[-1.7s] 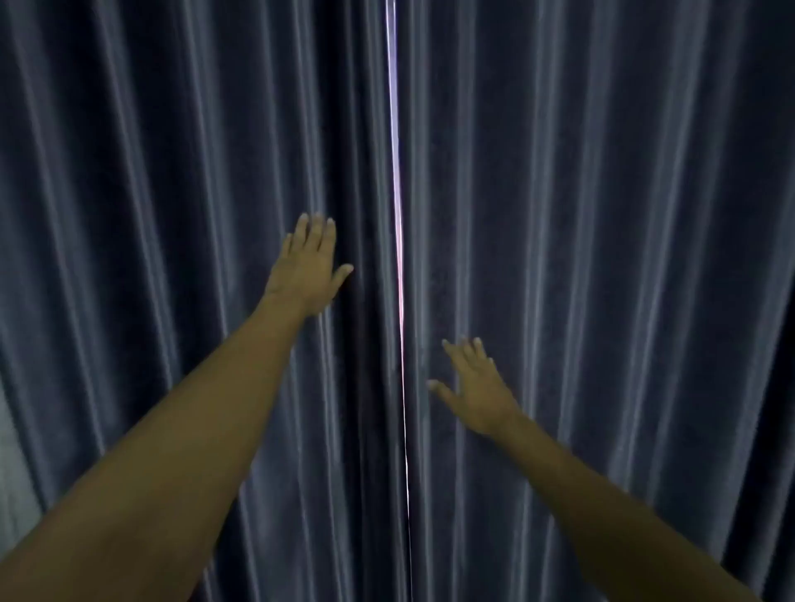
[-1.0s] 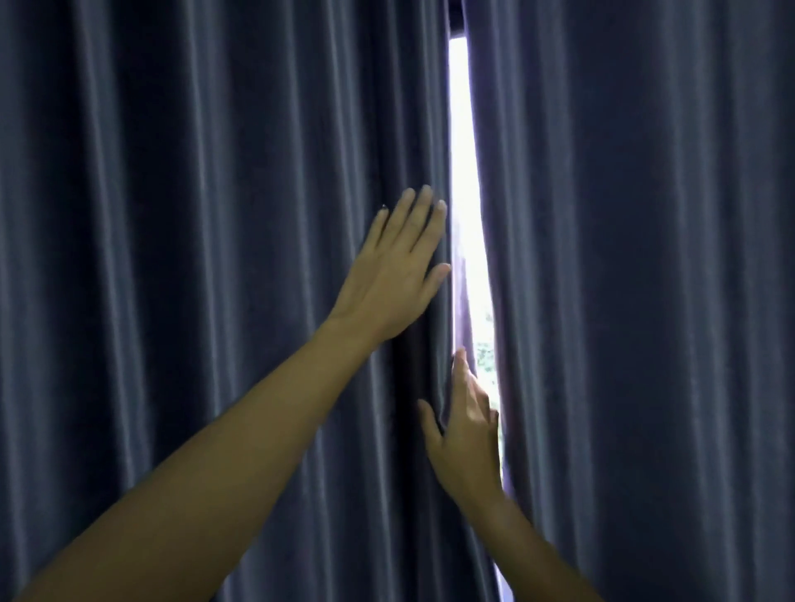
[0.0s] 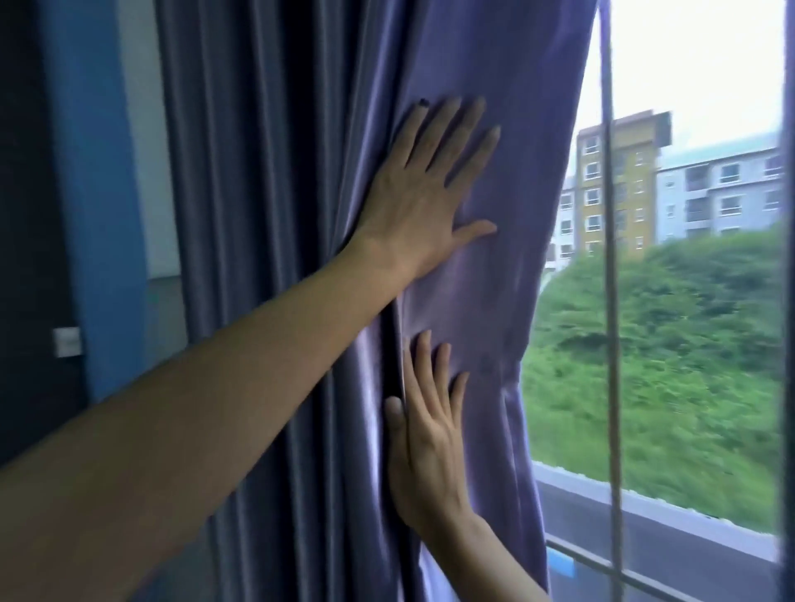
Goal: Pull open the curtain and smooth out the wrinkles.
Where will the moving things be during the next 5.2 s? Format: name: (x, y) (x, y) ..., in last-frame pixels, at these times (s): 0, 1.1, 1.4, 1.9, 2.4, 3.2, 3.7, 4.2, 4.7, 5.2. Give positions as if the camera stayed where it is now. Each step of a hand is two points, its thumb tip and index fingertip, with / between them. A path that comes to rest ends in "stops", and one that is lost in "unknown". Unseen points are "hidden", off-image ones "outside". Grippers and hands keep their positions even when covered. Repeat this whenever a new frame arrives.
purple satin curtain panel: (373, 298) (202, 303) (193, 300) (197, 305) (205, 331) (219, 336) hidden hidden hidden hidden
left hand: (499, 217)/(494, 114) (218, 252)/(204, 204) (211, 254)/(197, 208) (220, 266)/(205, 220) (241, 275)/(234, 231) (315, 276)/(313, 225) outside unknown
right hand: (400, 391)/(414, 336) (172, 349)/(182, 320) (178, 346)/(181, 317) (187, 360)/(208, 328) (219, 368)/(241, 334) (346, 421)/(370, 363) (772, 580)/outside outside unknown

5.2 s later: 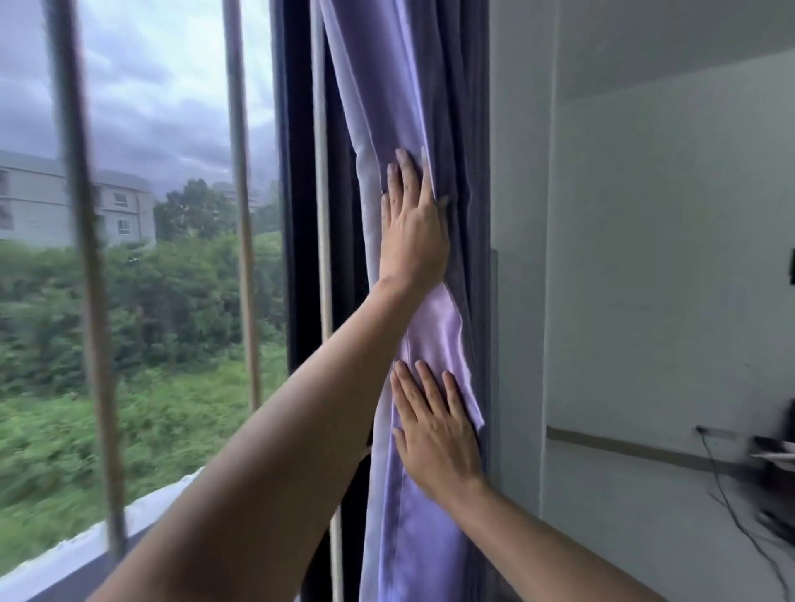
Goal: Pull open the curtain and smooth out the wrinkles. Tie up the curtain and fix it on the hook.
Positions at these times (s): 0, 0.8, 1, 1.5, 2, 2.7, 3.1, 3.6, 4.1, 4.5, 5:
purple satin curtain panel: (435, 304) (471, 312) (472, 315) (471, 336) (451, 358) (425, 477) (425, 477) (425, 477) (425, 477) (435, 500) (424, 471)
left hand: (431, 197)/(414, 153) (474, 219)/(459, 192) (474, 220)/(458, 192) (489, 237)/(459, 202) (465, 314)/(440, 270) (334, 456)/(320, 409) outside/(285, 577) outside outside (428, 562)/(383, 534) (433, 497)/(367, 480)
right hand: (397, 430)/(401, 376) (449, 405)/(452, 362) (453, 409)/(456, 365) (454, 433)/(456, 387) (425, 487)/(423, 436) outside/(373, 543) outside outside/(515, 593) (539, 597)/(517, 558) (495, 588)/(484, 552) (497, 549)/(480, 518)

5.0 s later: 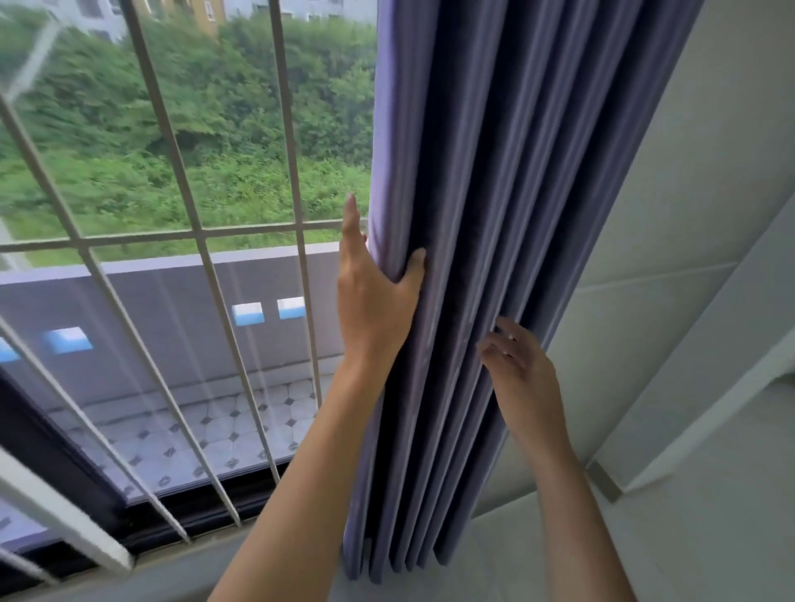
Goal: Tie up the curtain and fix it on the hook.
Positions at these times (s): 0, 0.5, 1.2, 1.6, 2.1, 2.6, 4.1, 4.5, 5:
purple satin curtain panel: (478, 261) (456, 256) (465, 254) (472, 264) (483, 271) (480, 271) (484, 271) (485, 266) (485, 260)
left hand: (419, 250)/(348, 194) (335, 238)/(343, 247) (339, 286)/(356, 254) (352, 302)/(373, 266) (387, 290)/(372, 269) (384, 311)/(375, 268) (417, 309)/(392, 271) (391, 323)/(389, 278) (396, 331)/(392, 272)
right hand: (483, 343)/(494, 318) (415, 253)/(450, 209) (415, 303)/(407, 269) (390, 369)/(382, 323) (382, 393)/(374, 352) (380, 416)/(370, 384) (386, 406)/(375, 404) (455, 325)/(453, 288) (470, 260)/(497, 224)

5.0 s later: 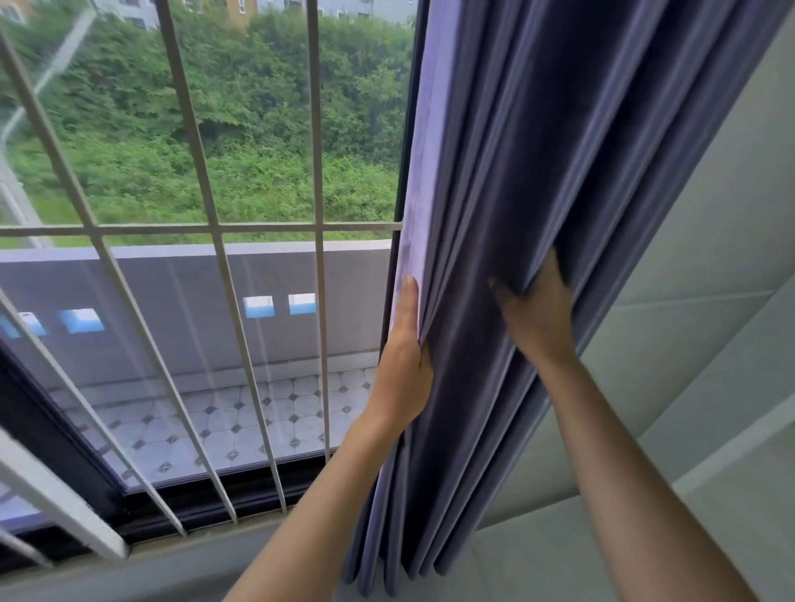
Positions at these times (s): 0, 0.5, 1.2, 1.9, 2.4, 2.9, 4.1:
purple satin curtain panel: (509, 273) (515, 273) (500, 277) (509, 279) (502, 283) (498, 285) (470, 274)
left hand: (411, 343)/(412, 281) (467, 319)/(419, 280) (415, 360)/(408, 278) (425, 358)/(417, 282) (465, 324)/(420, 278) (439, 348)/(419, 281) (427, 346)/(417, 275)
right hand: (496, 274)/(528, 238) (432, 416)/(424, 428) (519, 353)/(511, 318) (443, 407)/(439, 391) (424, 422)/(416, 428) (403, 444)/(384, 435) (477, 376)/(464, 360)

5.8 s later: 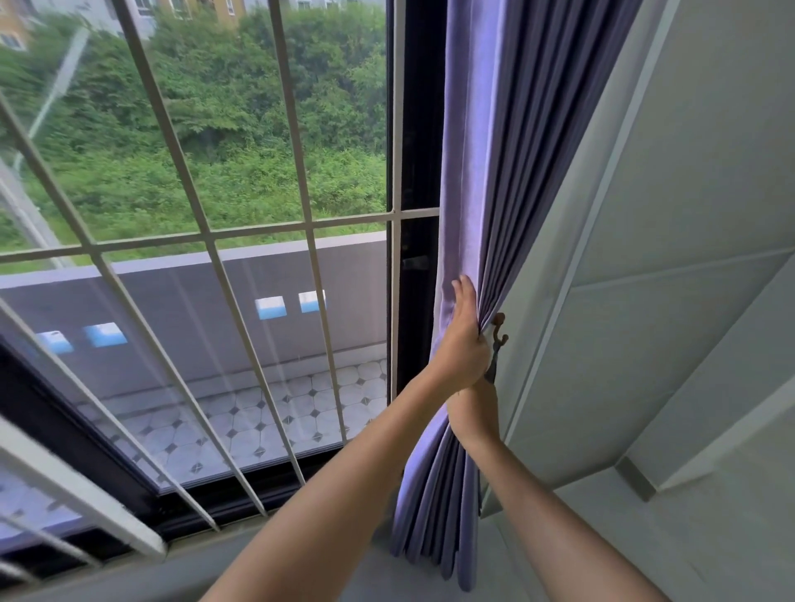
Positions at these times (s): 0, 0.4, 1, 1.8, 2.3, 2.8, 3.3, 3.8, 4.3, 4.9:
purple satin curtain panel: (482, 261) (481, 266) (471, 272) (483, 305) (501, 308) (498, 307) (490, 305) (493, 299) (489, 301) (480, 303)
left hand: (474, 338)/(459, 282) (483, 337)/(468, 279) (467, 346)/(453, 289) (462, 386)/(427, 345) (493, 399)/(465, 358) (491, 407)/(485, 375) (489, 396)/(488, 381) (490, 377)/(486, 361) (489, 379)/(487, 369) (484, 394)/(462, 391)

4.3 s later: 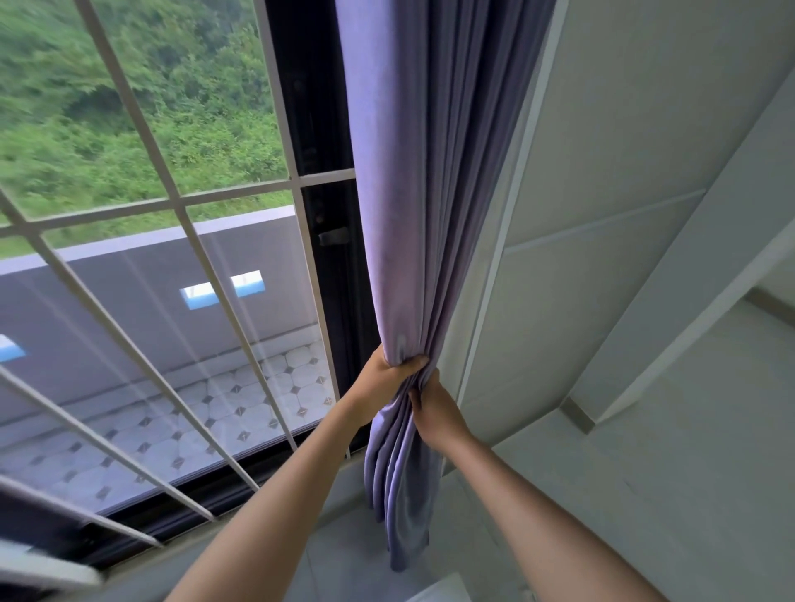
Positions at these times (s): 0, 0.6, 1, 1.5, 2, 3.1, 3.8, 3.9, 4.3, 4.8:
purple fabric tieback: hidden hidden hidden hidden hidden (440, 366) (429, 472) (424, 474) (401, 450) (378, 411)
left hand: (425, 358)/(422, 346) (420, 374)/(397, 374) (414, 357)/(397, 343) (439, 360)/(403, 358) (432, 354)/(413, 360) (405, 344)/(394, 349) (419, 355)/(408, 361) (423, 354)/(411, 359) (427, 351)/(406, 354) (423, 361)/(407, 345)
right hand: (411, 380)/(411, 379) (416, 380)/(416, 379) (391, 404)/(406, 384) (408, 385)/(421, 377) (410, 403)/(419, 391) (446, 353)/(450, 365) (413, 413)/(411, 391) (409, 414)/(406, 396) (398, 402)/(394, 384) (373, 435)/(375, 399)

